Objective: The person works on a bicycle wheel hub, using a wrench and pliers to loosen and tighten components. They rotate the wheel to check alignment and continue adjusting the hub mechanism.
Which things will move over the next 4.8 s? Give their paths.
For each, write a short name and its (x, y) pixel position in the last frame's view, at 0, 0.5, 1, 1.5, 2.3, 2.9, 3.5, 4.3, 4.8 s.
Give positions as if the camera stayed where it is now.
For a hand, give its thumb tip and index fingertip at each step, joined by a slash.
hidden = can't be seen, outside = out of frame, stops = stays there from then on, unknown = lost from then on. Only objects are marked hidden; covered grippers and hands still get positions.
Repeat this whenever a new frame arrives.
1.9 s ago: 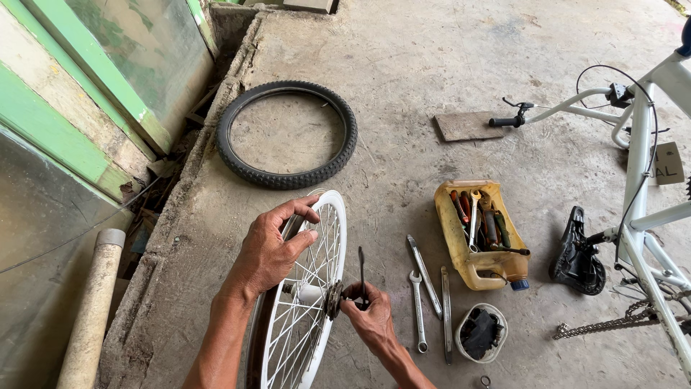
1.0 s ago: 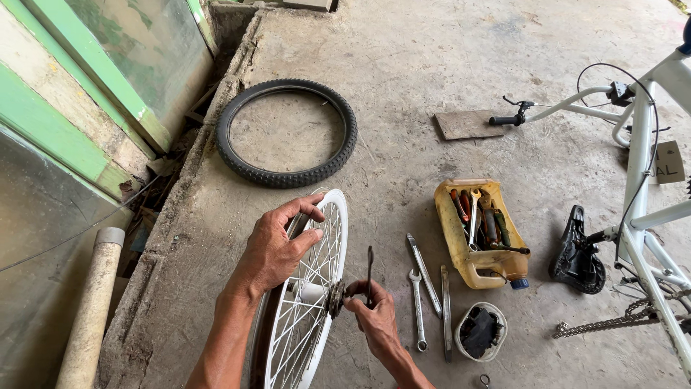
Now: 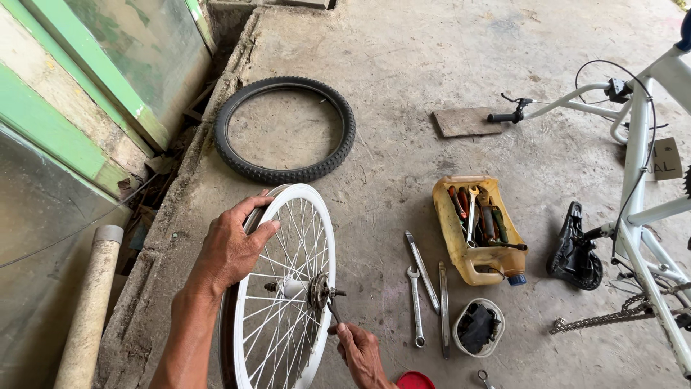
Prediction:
white spoked bicycle wheel: (285, 289) (286, 289) (290, 285) (292, 287) (299, 292) (309, 290) (330, 288) stops
dark open-ended wrench: (338, 320) (337, 319) (337, 325) (339, 328) (354, 290) (366, 290) (387, 286) (387, 287) (380, 283)
left hand: (278, 225)/(272, 204) (277, 226)/(273, 209) (286, 221)/(281, 200) (287, 225)/(285, 212) (307, 226)/(307, 207) (328, 230)/(326, 204) (334, 219)/(319, 199) (350, 227)/(334, 205) (351, 227)/(335, 205)
right hand: (343, 325)/(332, 336) (339, 320)/(330, 334) (338, 317)/(327, 342) (338, 313)/(334, 329) (344, 304)/(345, 297) (349, 303)/(354, 298) (365, 296)/(368, 275) (368, 295)/(366, 281) (362, 293)/(362, 291)

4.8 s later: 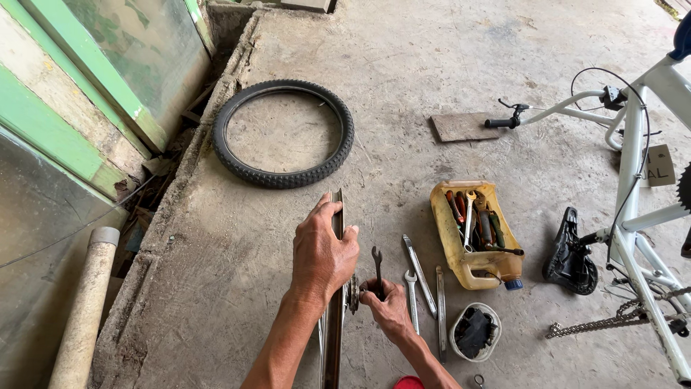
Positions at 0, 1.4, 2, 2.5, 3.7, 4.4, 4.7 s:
white spoked bicycle wheel: (336, 292) (328, 286) (325, 284) (326, 285) (336, 290) (321, 276) (319, 274)
dark open-ended wrench: (380, 285) (380, 274) (381, 276) (385, 275) (385, 271) (434, 303) (413, 316)
left hand: (354, 229)/(337, 208) (327, 215)/(303, 183) (323, 215)/(297, 184) (323, 215)/(298, 186) (328, 204)/(318, 195) (311, 193)/(296, 235) (328, 202)/(302, 246)
right hand: (362, 295)/(361, 294) (363, 273)/(365, 288) (361, 282)/(361, 275) (367, 277)/(364, 272) (366, 269)/(362, 275) (431, 296)/(422, 298) (410, 313)/(410, 309)

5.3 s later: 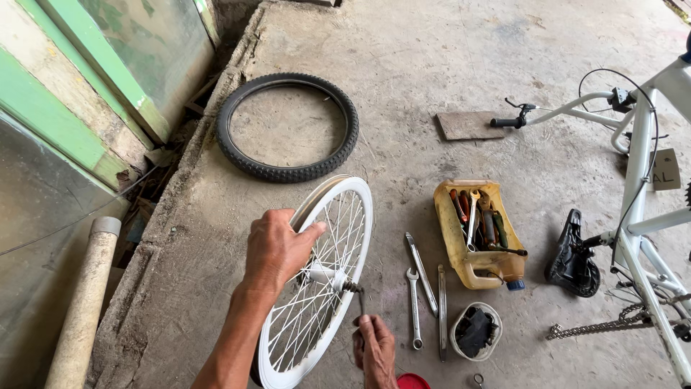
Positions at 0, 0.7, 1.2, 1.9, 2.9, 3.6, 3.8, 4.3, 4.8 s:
white spoked bicycle wheel: (318, 279) (333, 285) (338, 285) (325, 283) (326, 282) (341, 286) (351, 288) (363, 283) (352, 283)
dark open-ended wrench: (363, 322) (358, 331) (360, 330) (373, 308) (378, 289) (364, 331) (373, 330) (377, 328) (381, 326)
left hand: (322, 227)/(309, 237) (349, 231)/(329, 244) (350, 234)/(336, 249) (323, 236)/(314, 244) (327, 238)/(320, 246) (369, 235)/(345, 246) (374, 243)/(341, 265) (321, 289)/(322, 296) (315, 286)/(318, 285)
right hand: (365, 317)/(355, 327) (366, 306)/(359, 315) (366, 302)/(361, 309) (363, 298)/(362, 301) (369, 285)/(364, 281) (369, 299)/(372, 291) (377, 290)/(370, 291) (387, 285)/(380, 281) (376, 285)/(371, 278)

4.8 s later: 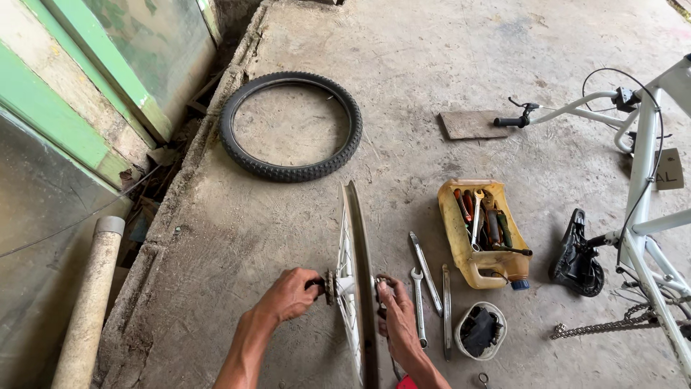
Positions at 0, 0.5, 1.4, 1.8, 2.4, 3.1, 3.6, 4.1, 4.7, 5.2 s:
white spoked bicycle wheel: (357, 285) (355, 283) (353, 279) (356, 280) (344, 283) (332, 289) (393, 280) (367, 282) (358, 284) (351, 282)
dark open-ended wrench: (387, 330) (389, 331) (406, 290) (407, 293) (397, 297) (386, 303) (398, 302) (410, 301) (406, 306) (401, 309)
left hand: (320, 289)/(323, 288) (316, 294)/(320, 289) (305, 279)/(311, 287) (308, 274)/(307, 288) (314, 278)/(315, 280) (309, 276)/(314, 283) (349, 288)/(348, 288) (330, 286)/(330, 287) (327, 291)/(326, 290) (319, 288)/(322, 284)
right hand: (381, 288)/(376, 281) (376, 291)/(376, 278) (386, 273)/(383, 279) (388, 270)/(392, 283) (372, 285)/(371, 282) (364, 296)/(363, 293) (396, 280)/(392, 272) (389, 283)/(383, 271) (381, 287)/(377, 276) (375, 293)/(373, 279)

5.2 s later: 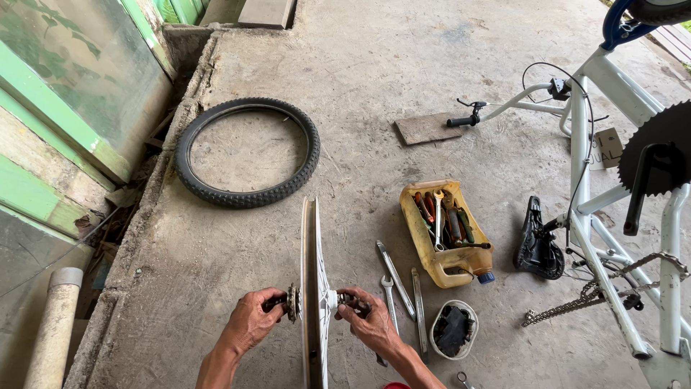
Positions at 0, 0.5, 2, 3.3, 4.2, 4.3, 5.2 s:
white spoked bicycle wheel: (315, 299) (300, 294) (329, 249) (313, 277) (299, 292) (294, 293) (240, 315)
locking pliers with black and orange grip: (452, 219) (452, 219) (451, 223) (399, 234) (364, 220) (363, 218) (369, 276)
left hand: (284, 310)/(288, 305) (276, 229)/(292, 238) (350, 221)/(322, 206) (370, 232)/(349, 192) (343, 238)/(326, 236) (335, 231)/(322, 234) (167, 294)/(166, 291)
right hand: (338, 307)/(336, 293) (332, 311)/(334, 296) (440, 225)/(454, 221) (394, 258)/(391, 247) (374, 252)/(381, 224) (372, 253)/(381, 222) (385, 288)/(377, 287)

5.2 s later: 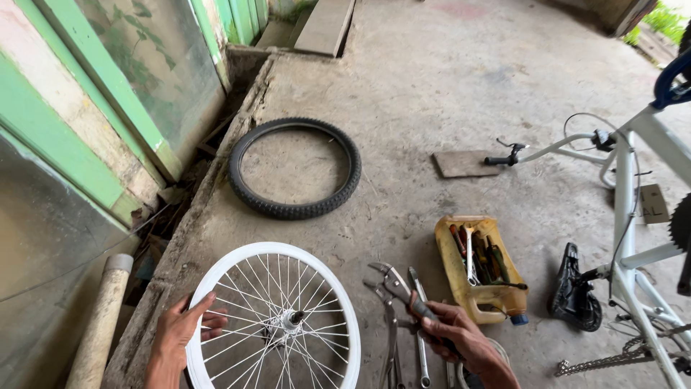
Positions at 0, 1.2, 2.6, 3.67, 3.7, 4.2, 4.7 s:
white spoked bicycle wheel: (274, 327) (266, 354) stops
locking pliers with black and orange grip: (410, 306) (311, 292) (304, 305) (306, 304) (306, 302) (307, 301) (351, 325)
left hand: (212, 297)/(209, 294) (314, 265)/(319, 277) (309, 278)/(313, 288) (313, 280)/(316, 287) (313, 279)/(315, 287) (313, 280)/(316, 288) (365, 314)/(360, 326)
right hand: (425, 320)/(415, 318) (377, 326)/(360, 355) (343, 365)/(354, 372) (344, 370)/(355, 371) (346, 367)/(354, 373) (348, 373)/(356, 378) (346, 353)/(318, 352)

